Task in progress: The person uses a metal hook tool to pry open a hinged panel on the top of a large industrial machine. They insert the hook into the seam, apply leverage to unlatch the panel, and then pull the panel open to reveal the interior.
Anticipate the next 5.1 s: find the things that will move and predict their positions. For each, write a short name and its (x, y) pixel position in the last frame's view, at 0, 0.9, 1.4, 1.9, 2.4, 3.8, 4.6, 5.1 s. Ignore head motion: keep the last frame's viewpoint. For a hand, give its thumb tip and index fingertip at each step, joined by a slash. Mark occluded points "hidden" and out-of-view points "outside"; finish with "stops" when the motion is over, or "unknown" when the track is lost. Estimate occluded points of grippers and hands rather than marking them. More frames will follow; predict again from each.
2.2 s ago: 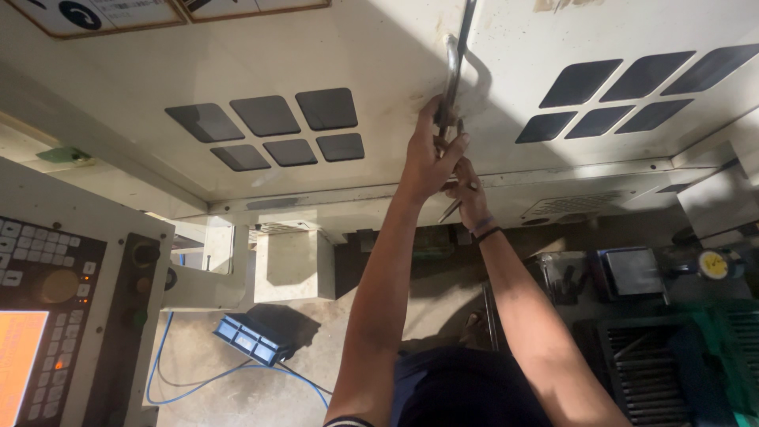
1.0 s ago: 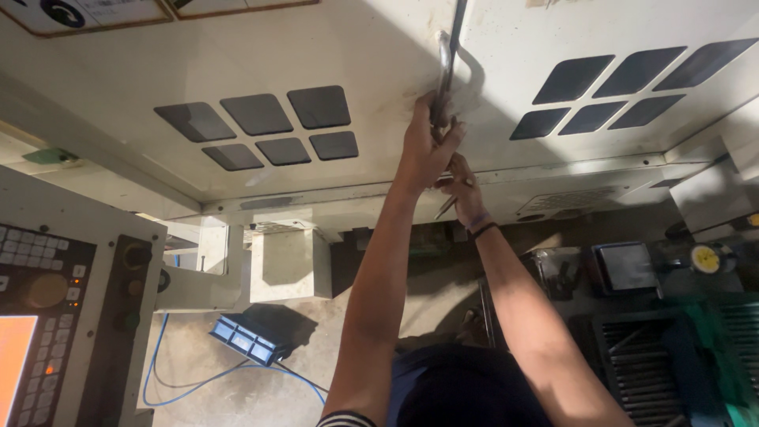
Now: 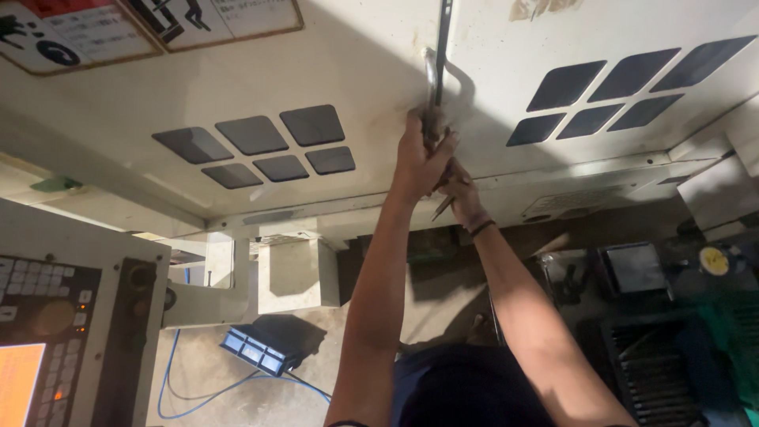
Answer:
cream sliding door with windows and warning labels: (250, 126) (250, 126) (250, 129) (244, 130) (194, 143) (174, 151) (202, 145) (217, 141)
left hand: (453, 136)/(434, 108) (454, 151)/(434, 125) (453, 144)/(434, 116) (443, 132)/(424, 107) (386, 131)/(370, 132) (369, 131)/(355, 141) (404, 130)/(389, 137) (419, 134)/(404, 131)
right hand: (441, 186)/(432, 150) (438, 185)/(429, 160) (436, 189)/(432, 150) (439, 181)/(436, 153) (451, 182)/(452, 156) (461, 190)/(465, 160) (453, 192)/(459, 159) (450, 191)/(452, 168)

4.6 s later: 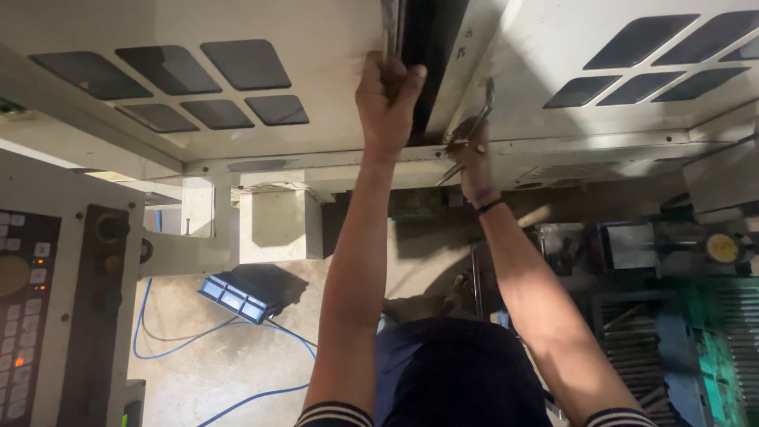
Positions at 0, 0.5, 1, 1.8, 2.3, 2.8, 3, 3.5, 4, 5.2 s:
cream sliding door with windows and warning labels: (167, 63) (187, 59) stops
left hand: (418, 69)/(399, 76) (435, 76)/(418, 71) (428, 81)/(412, 74) (432, 81)/(417, 74) stops
right hand: (457, 146)/(468, 110) (455, 146)/(460, 120) (460, 157)/(463, 120) stops

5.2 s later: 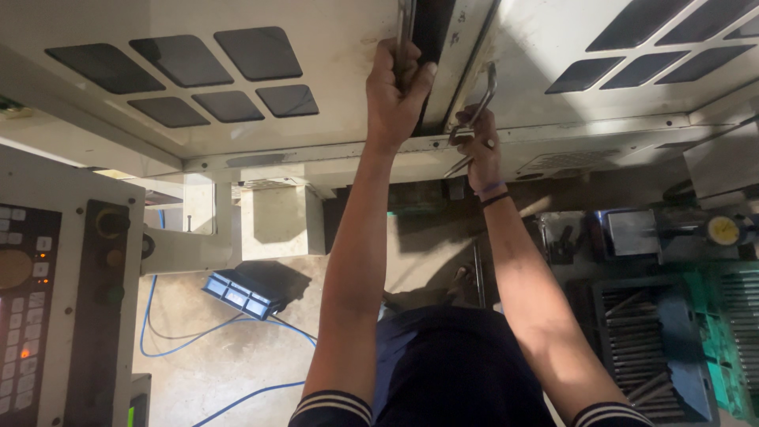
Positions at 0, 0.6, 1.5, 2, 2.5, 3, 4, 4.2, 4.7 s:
left hand: (431, 66)/(415, 57) (427, 67)/(411, 57) (425, 69)/(408, 59) (422, 77)/(404, 66) (419, 87)/(399, 73) (419, 88)/(400, 74) (427, 79)/(408, 57) (429, 78)/(408, 54) (431, 75)/(410, 46)
right hand: (466, 147)/(468, 105) (464, 147)/(466, 106) (463, 149)/(466, 108) (460, 150)/(462, 113) (459, 147)/(460, 121) (455, 159)/(460, 119) (459, 146)/(465, 107) (459, 145)/(467, 103) (460, 142)/(468, 96)

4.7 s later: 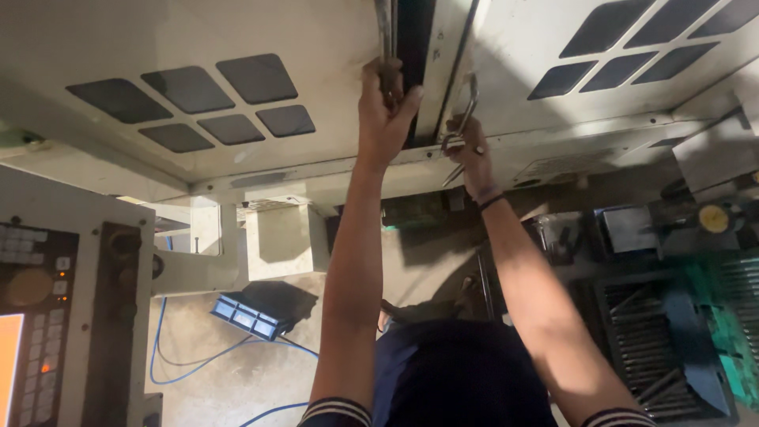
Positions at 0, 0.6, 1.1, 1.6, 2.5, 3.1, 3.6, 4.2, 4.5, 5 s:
cream sliding door with windows and warning labels: (187, 82) (187, 82) (187, 82) (187, 82) (187, 82) (187, 82) (187, 82) (131, 95) (125, 105) (73, 134)
cream sliding door with windows and tape marks: (669, 21) (669, 21) (669, 21) (669, 21) (669, 21) (669, 21) (668, 20) (680, 21) (650, 29) (638, 74)
metal hook tool and rod bunch: (458, 158) (460, 156) (460, 157) (460, 157) (460, 156) (460, 155) (460, 158) (473, 154) (505, 148) (563, 139)
left hand: (418, 89)/(396, 65) (419, 90)/(397, 63) (420, 90)/(399, 63) (421, 91)/(398, 63) (422, 91)/(399, 61) (422, 90)/(399, 62) (420, 91)/(397, 60) (361, 106)/(344, 90) (291, 102)/(274, 105) (190, 117)/(174, 123)
right hand: (452, 151)/(456, 108) (457, 152)/(456, 109) (457, 153)/(458, 109) (459, 154)/(459, 112) (460, 154)/(459, 110) (458, 154)/(459, 110) (458, 154)/(460, 111) (473, 131)/(473, 114) (517, 130)/(516, 117) (582, 118)/(590, 102)

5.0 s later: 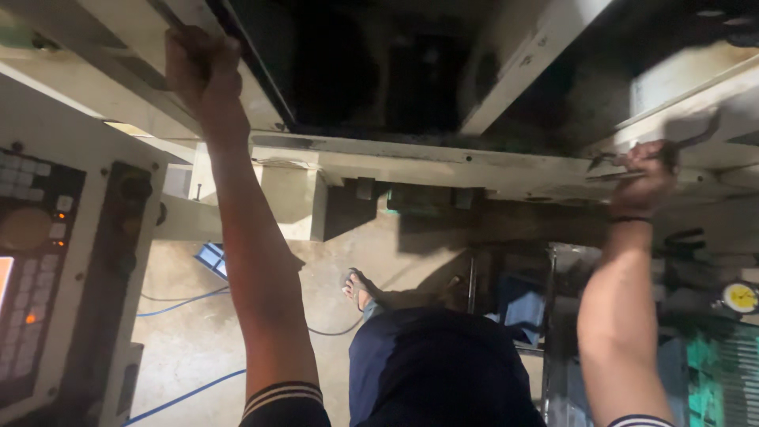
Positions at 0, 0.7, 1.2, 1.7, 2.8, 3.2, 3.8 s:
cream sliding door with windows and warning labels: (101, 36) outside stops
metal hook tool and rod bunch: (612, 170) (539, 241) (402, 138) outside (370, 12) (342, 5) (370, 26)
left hand: (230, 46)/(211, 48) (236, 68)/(218, 69) (228, 92)/(212, 97) (221, 116)/(213, 138) (225, 133)/(210, 148) (225, 130)/(204, 147) (235, 124)/(221, 145)
right hand: (640, 153)/(654, 139) (573, 220)/(570, 207) (403, 117)/(402, 105) outside outside outside (366, 7)/outside

